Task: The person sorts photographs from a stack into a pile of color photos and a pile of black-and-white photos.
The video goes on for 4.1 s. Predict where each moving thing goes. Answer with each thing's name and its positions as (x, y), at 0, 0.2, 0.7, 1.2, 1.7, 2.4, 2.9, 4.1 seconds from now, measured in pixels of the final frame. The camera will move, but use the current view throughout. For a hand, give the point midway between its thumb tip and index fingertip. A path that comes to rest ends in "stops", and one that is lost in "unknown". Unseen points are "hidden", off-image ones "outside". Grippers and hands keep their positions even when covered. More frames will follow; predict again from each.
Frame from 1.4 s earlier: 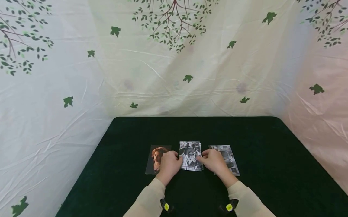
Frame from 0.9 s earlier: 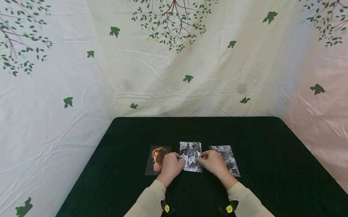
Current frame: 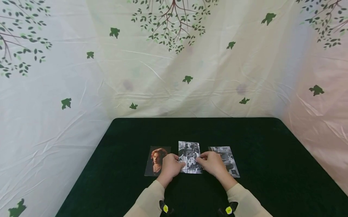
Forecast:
black-and-white group photo: (190, 157) (188, 157) (187, 157) (190, 156) (193, 153) (193, 152) (203, 149) (225, 154)
left hand: (183, 162) (182, 162) (181, 161) (182, 158) (182, 154) (182, 150) (192, 146) (213, 151)
right hand: (199, 158) (199, 158) (199, 159) (200, 157) (203, 150) (204, 147) (215, 146) (237, 151)

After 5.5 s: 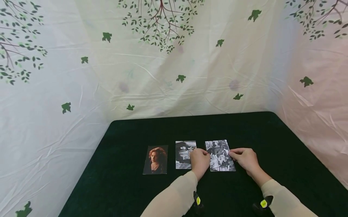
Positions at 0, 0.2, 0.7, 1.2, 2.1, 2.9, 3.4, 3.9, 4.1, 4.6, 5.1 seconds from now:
black-and-white group photo: (220, 156) (220, 156) (220, 156) (220, 157) (208, 154) (208, 154) (198, 149) stops
left hand: (209, 154) (209, 154) (209, 155) (209, 155) (206, 156) (195, 147) (172, 149) (173, 152) (174, 154) stops
right hand: (229, 152) (229, 153) (229, 153) (228, 153) (226, 154) (228, 151) (209, 149) (193, 153) stops

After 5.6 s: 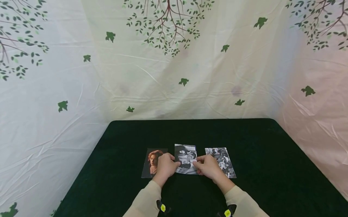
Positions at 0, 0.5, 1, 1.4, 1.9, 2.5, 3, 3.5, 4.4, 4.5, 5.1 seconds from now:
black-and-white photo with striped clothing: (186, 159) (184, 157) (185, 153) (187, 152) (187, 154) (191, 150) (197, 149) (214, 151) (221, 161) stops
left hand: (178, 161) (175, 157) (177, 152) (177, 153) (176, 154) (180, 147) (185, 146) (203, 149) (211, 159) stops
right hand: (195, 161) (194, 161) (196, 156) (199, 152) (199, 151) (202, 148) (208, 147) (226, 150) (231, 157) (231, 157) (230, 160)

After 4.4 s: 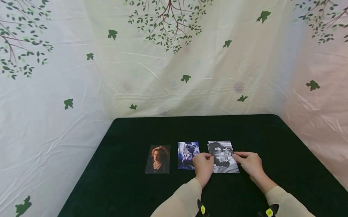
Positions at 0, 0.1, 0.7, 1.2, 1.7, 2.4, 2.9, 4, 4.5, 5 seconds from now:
left hand: (213, 155) (212, 155) (213, 157) (212, 158) (211, 158) (212, 158) (212, 159) (178, 152) (180, 152) (180, 149)
right hand: (233, 153) (233, 154) (232, 156) (232, 157) (232, 158) (232, 158) (232, 158) (200, 158) (197, 156) (197, 155)

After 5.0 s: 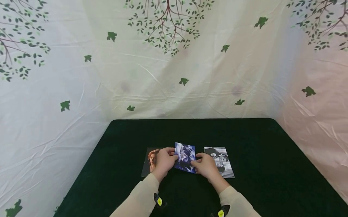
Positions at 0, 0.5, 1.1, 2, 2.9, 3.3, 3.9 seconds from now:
blue-toned color photo: (185, 158) (183, 158) (185, 156) (162, 155) (156, 160) stops
left hand: (177, 152) (174, 151) (175, 152) (153, 154) (147, 159) stops
right hand: (194, 158) (194, 159) (197, 155) (175, 156) (166, 160) stops

